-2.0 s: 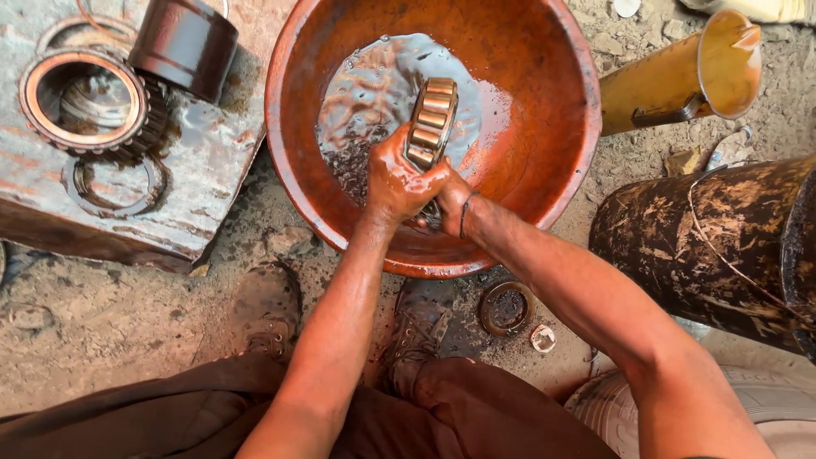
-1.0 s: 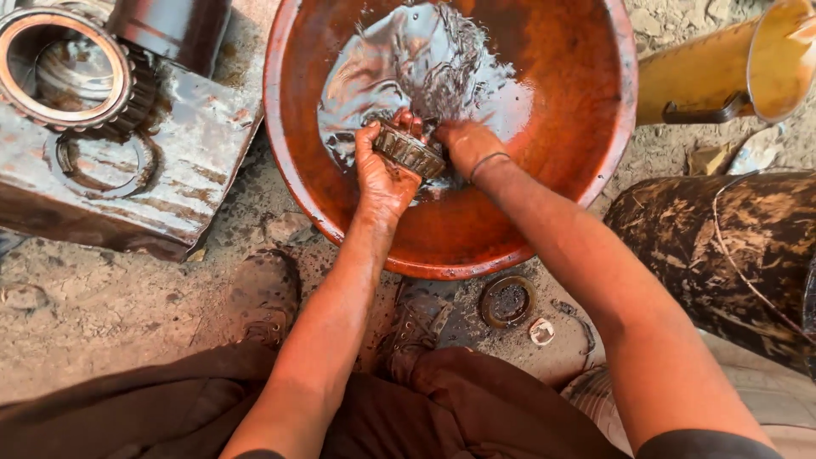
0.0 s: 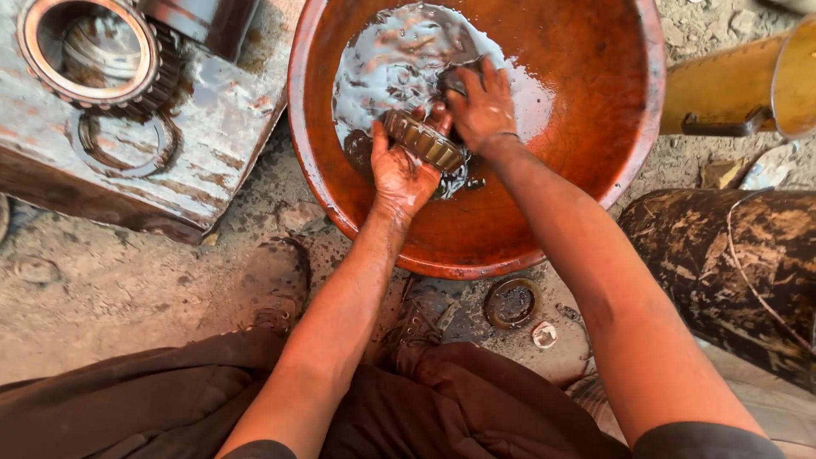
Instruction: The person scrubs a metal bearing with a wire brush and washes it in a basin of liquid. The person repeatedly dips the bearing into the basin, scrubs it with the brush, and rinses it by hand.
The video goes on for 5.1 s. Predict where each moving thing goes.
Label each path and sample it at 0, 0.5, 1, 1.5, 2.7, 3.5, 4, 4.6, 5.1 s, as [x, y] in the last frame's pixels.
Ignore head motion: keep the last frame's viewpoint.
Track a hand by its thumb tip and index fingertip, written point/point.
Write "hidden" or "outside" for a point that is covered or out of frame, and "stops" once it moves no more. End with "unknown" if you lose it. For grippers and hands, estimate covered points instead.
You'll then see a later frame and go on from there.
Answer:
small tapered roller bearing: [425, 140] [404, 112] [413, 127] [407, 129] [416, 123] [417, 135] [424, 135] [409, 142] [425, 130]
dark wet scrubbing rag: [456, 80] [431, 130] [443, 64] [469, 136] [463, 149] [449, 115] hidden hidden [431, 81]
left hand: [376, 120]/[418, 115] [394, 118]/[433, 103] [379, 117]/[414, 101] [448, 132]/[434, 133] [431, 147]/[430, 137] [407, 135]/[399, 102] [409, 138]/[403, 101] [414, 131]/[397, 107] [413, 135]/[400, 101]
right hand: [456, 95]/[466, 70] [447, 141]/[440, 98] [447, 70]/[455, 71] [476, 146]/[467, 133] [488, 115]/[473, 136] [446, 108]/[444, 96] [445, 109]/[438, 94] [417, 110]/[407, 104] [435, 103]/[428, 98]

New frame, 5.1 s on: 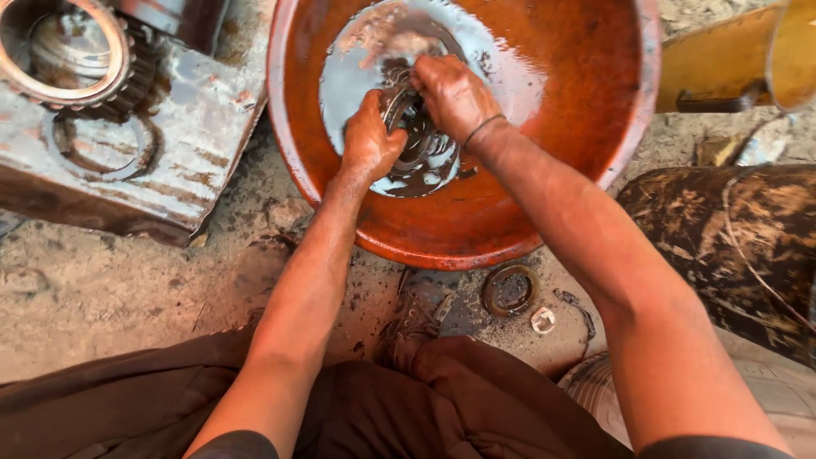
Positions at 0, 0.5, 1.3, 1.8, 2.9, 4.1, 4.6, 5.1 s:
small tapered roller bearing: [407, 125] [400, 136] [402, 129] [387, 121] [426, 108] [379, 120] [381, 110] [390, 113]
dark wet scrubbing rag: [408, 74] hidden hidden [409, 169] [454, 120] [424, 113] [349, 112] [438, 138]
left hand: [395, 131]/[379, 96] [391, 135]/[381, 101] [386, 129]/[375, 100] [382, 124]/[358, 102] [421, 118]/[436, 124] [332, 110]/[356, 97] [339, 119]/[361, 111] [343, 102]/[362, 100]
right hand: [413, 97]/[405, 93] [408, 113]/[406, 111] [432, 104]/[430, 101] [410, 168]/[418, 156] [474, 86]/[470, 89] [448, 121]/[434, 94] [371, 145]/[350, 131] [453, 161]/[451, 150]

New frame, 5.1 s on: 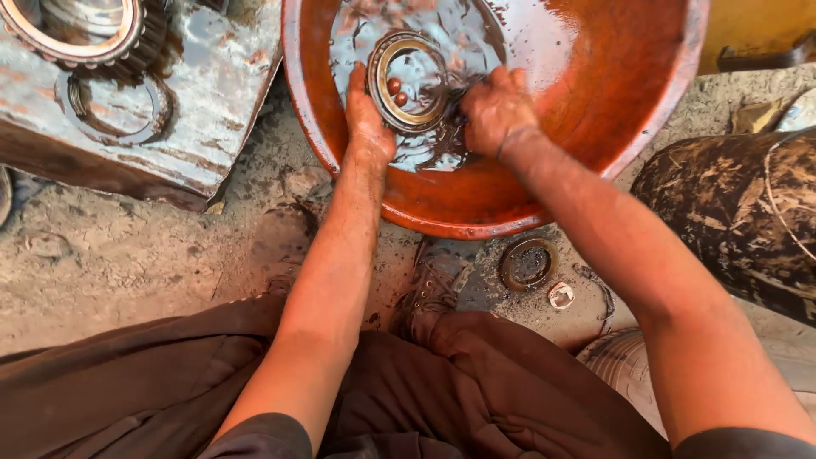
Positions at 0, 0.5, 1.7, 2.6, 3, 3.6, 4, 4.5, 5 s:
small tapered roller bearing: [409, 82] [413, 86] [404, 67] [403, 82] [412, 80] [410, 93] [412, 95] [419, 76] [417, 54]
dark wet scrubbing rag: [459, 108] [454, 87] [468, 63] [462, 70] [464, 79] [434, 95] [426, 130] [430, 116] [434, 80]
left hand: [360, 70]/[380, 68] [412, 104]/[399, 74] [408, 78]/[388, 64] [412, 106]/[397, 81] [418, 99]/[399, 84] [410, 99]/[394, 77] [385, 83]/[394, 86] [395, 65]/[409, 69] [396, 64]/[405, 65]
right hand: [474, 132]/[472, 120] [463, 75]/[455, 64] [409, 63]/[407, 55] [424, 76]/[414, 73] [416, 85]/[409, 76] [448, 52]/[448, 51] [453, 119]/[452, 106] [422, 129]/[445, 116] [451, 68]/[444, 70]

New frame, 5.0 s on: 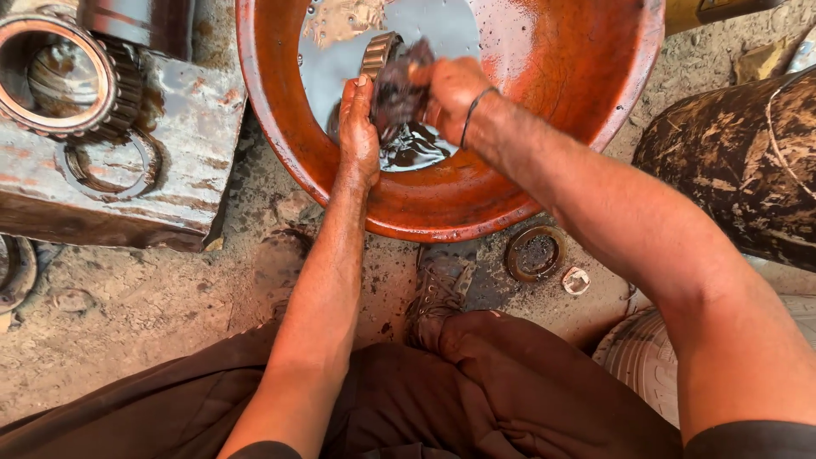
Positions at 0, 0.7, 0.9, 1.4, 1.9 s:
small tapered roller bearing: [380, 66] [378, 87] [380, 83] [404, 83] [434, 113]
dark wet scrubbing rag: [402, 89] [437, 66] [427, 125] [407, 53] [449, 81]
left hand: [359, 81]/[372, 79] [331, 89]/[360, 81] [339, 76]/[376, 68] [394, 79]/[414, 84] [453, 145]/[436, 116]
right hand: [416, 74]/[410, 77] [451, 100]/[437, 62] [444, 108]/[421, 87] [407, 56]/[419, 33] [435, 95]/[446, 53]

